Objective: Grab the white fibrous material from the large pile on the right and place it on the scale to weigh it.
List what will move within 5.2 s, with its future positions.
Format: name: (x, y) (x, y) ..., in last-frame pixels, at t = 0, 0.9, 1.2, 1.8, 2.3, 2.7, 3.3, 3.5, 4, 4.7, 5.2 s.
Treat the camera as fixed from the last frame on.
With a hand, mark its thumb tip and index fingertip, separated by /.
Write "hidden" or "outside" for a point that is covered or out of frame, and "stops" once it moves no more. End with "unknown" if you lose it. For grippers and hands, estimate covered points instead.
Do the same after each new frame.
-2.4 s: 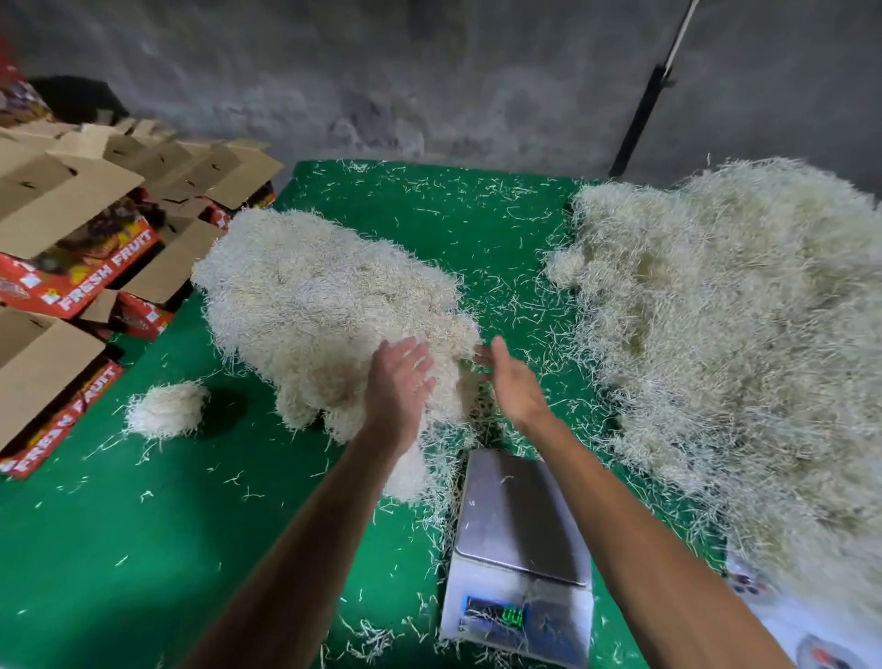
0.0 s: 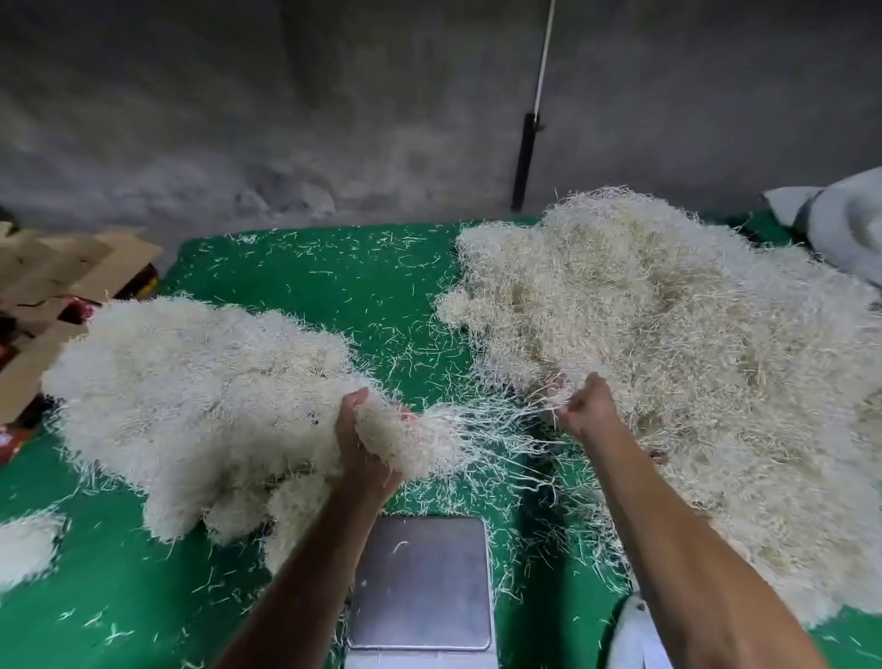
bunch of white shredded fibers: (411, 439) (352, 347) (365, 406) (396, 540) (424, 560) (424, 560) (424, 560) (424, 560) (408, 505) (373, 505) (407, 517)
left hand: (382, 404)/(389, 406) (296, 310)/(361, 346) (311, 410)/(347, 419) (364, 521)/(371, 514) (325, 590)/(333, 581) (275, 649)/(322, 644) (270, 643)/(322, 639) (292, 621)/(325, 615) (402, 497)/(364, 467) (349, 484)/(362, 486) (403, 499)/(395, 507)
right hand: (566, 374)/(565, 387) (329, 389)/(332, 321) (304, 369)/(341, 395) (409, 547)/(421, 526) (552, 622)/(531, 599) (564, 652)/(530, 636) (574, 647)/(529, 636) (538, 626)/(516, 623) (417, 490)/(416, 493) (582, 351)/(584, 347) (459, 442)/(465, 438)

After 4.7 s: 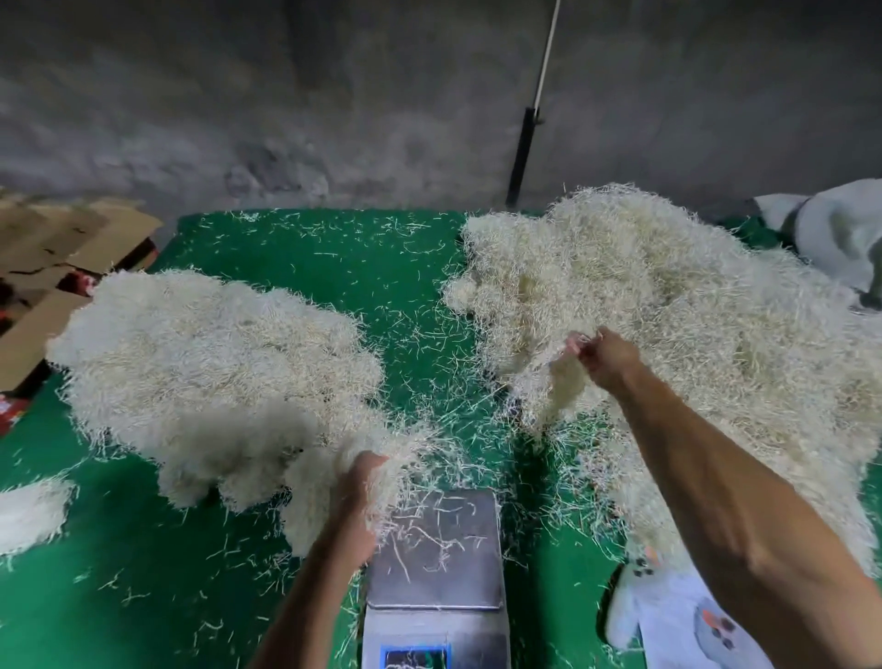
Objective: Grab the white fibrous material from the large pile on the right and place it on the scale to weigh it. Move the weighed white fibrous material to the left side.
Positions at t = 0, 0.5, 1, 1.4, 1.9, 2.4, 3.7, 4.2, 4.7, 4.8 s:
bunch of white shredded fibers: (393, 476) (422, 490) (425, 527) (422, 525) (422, 525) (422, 525) (333, 398) (337, 391) hidden hidden
left hand: (373, 455)/(386, 457) (423, 470)/(411, 480) (404, 550)/(375, 522) (317, 629)/(336, 632) (288, 618)/(339, 623) (350, 527)/(364, 516) (293, 398)/(328, 404) (340, 418)/(385, 424) (482, 399)/(497, 418) (505, 390)/(517, 417)
right hand: (593, 338)/(593, 334) (479, 418)/(481, 416) (462, 521)/(480, 490) (521, 645)/(519, 604) (520, 630)/(505, 613) (506, 530)/(488, 538) (351, 385)/(369, 407) (409, 397)/(424, 376) (524, 435)/(523, 416) (493, 421)/(497, 414)

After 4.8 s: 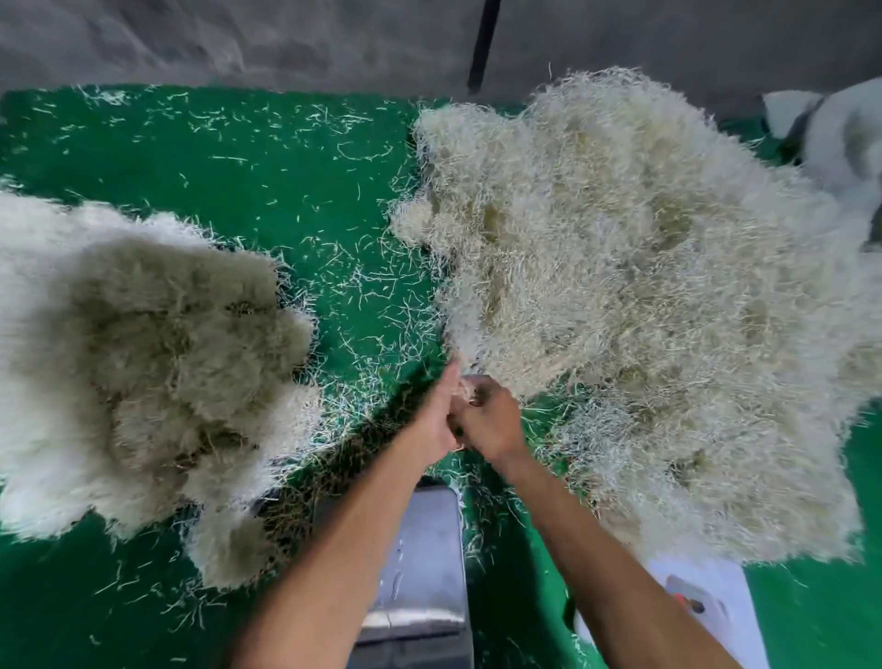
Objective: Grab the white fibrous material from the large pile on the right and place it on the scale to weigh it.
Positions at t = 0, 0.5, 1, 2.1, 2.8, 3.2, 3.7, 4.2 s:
bunch of white shredded fibers: hidden (462, 384) (404, 399) (383, 242) (425, 144) (305, 118) (346, 111) (391, 234)
left hand: (470, 363)/(483, 391) (454, 345)/(445, 366) (434, 417)/(390, 343) (395, 247)/(359, 160) (468, 90)/(422, 23) (267, 41)/(249, 53) (247, 46)/(323, 117) (364, 151)/(347, 165)
right hand: (454, 399)/(459, 388) (462, 373)/(469, 386) (467, 301)/(439, 315) (609, 189)/(585, 195) (467, 233)/(528, 118) (564, 158)/(530, 171) (566, 310)/(569, 329) (578, 253)/(593, 272)

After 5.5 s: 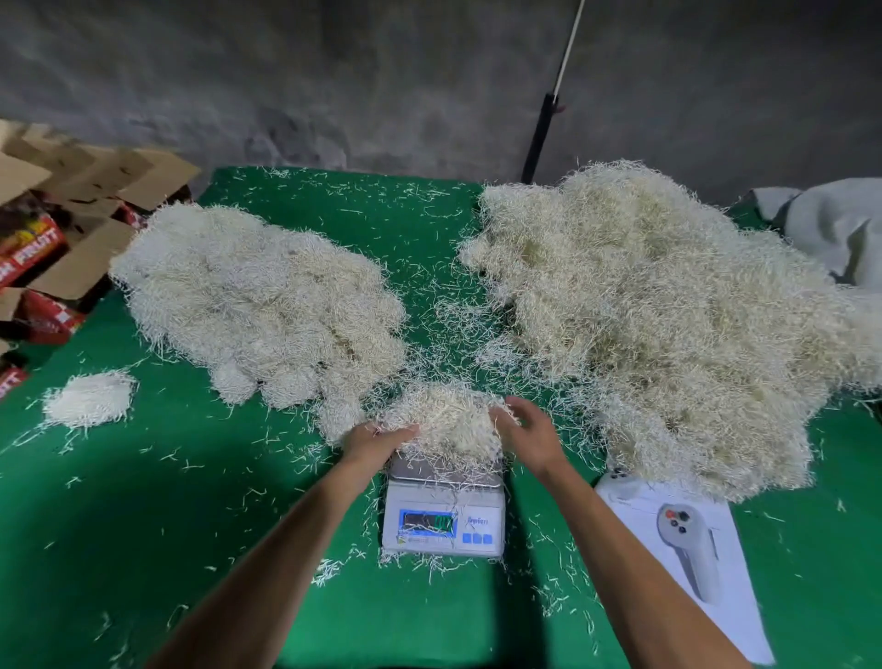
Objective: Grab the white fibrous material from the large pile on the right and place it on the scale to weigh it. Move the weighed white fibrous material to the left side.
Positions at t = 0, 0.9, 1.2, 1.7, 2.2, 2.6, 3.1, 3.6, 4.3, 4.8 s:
bunch of white shredded fibers: (446, 425) (449, 425) (449, 425) (449, 420) (437, 338) (417, 339) (427, 325) (405, 345) (424, 361) (450, 387)
left hand: (421, 426)/(373, 422) (318, 489)/(345, 500) (317, 488)/(346, 498) (422, 392)/(407, 390) (421, 321)/(434, 325) (413, 360)/(369, 331) (417, 320)/(436, 328) (378, 337)/(383, 350) (388, 352)/(404, 365) (462, 395)/(450, 366)
right hand: (495, 406)/(506, 397) (519, 501)/(523, 489) (520, 499)/(521, 490) (466, 414)/(499, 401) (452, 359)/(475, 333) (561, 325)/(549, 333) (569, 314)/(537, 326) (574, 403)/(587, 414) (609, 323)/(627, 344) (460, 360)/(484, 352)

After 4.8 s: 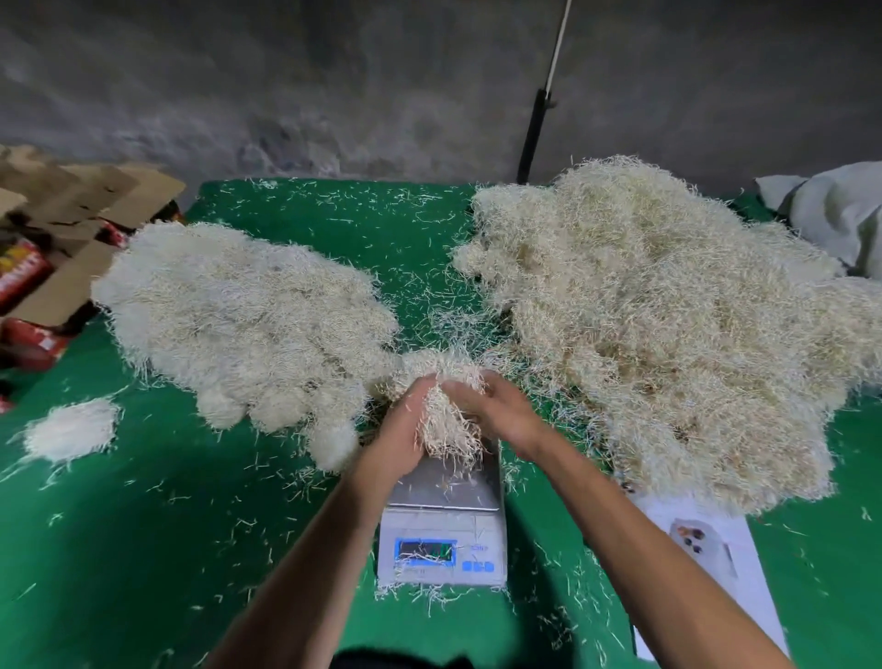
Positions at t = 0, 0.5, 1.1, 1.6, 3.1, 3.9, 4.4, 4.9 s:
bunch of white shredded fibers: (444, 404) (438, 450) (435, 451) (435, 451) (431, 391) (404, 429) (435, 447) (434, 450)
left hand: (456, 415)/(442, 384) (398, 458)/(373, 446) (292, 537)/(338, 538) (305, 530)/(343, 535) (425, 361)/(440, 364) (373, 406)/(389, 404) (401, 450)/(387, 450) (317, 520)/(356, 527)
right hand: (450, 381)/(478, 367) (510, 437)/(522, 426) (519, 565)/(517, 541) (523, 559)/(522, 537) (579, 342)/(611, 343) (465, 405)/(472, 439) (471, 433)/(488, 426) (531, 533)/(514, 534)

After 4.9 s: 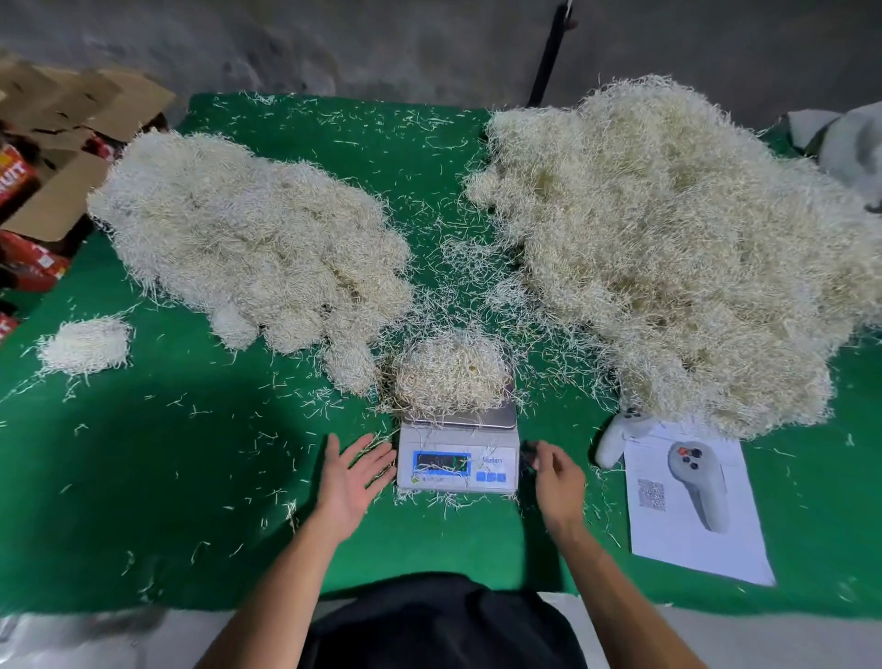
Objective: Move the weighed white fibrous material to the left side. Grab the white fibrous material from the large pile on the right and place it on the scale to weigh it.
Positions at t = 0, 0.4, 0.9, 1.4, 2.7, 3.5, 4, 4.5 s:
bunch of white shredded fibers: (451, 372) (451, 372) (451, 372) (450, 333) (438, 323) (451, 351) (455, 372) (455, 372)
left hand: (339, 433)/(374, 442) (332, 439)/(369, 448) (363, 390)/(376, 395) (456, 307)/(420, 292) (429, 295)/(434, 305) (441, 340)/(410, 345) (352, 387)/(381, 402) (323, 428)/(366, 429)
right hand: (542, 449)/(525, 450) (545, 453)/(528, 456) (543, 399)/(528, 412) (464, 289)/(454, 303) (482, 311)/(479, 311) (473, 336)/(482, 322) (550, 388)/(534, 394) (555, 424)/(534, 425)

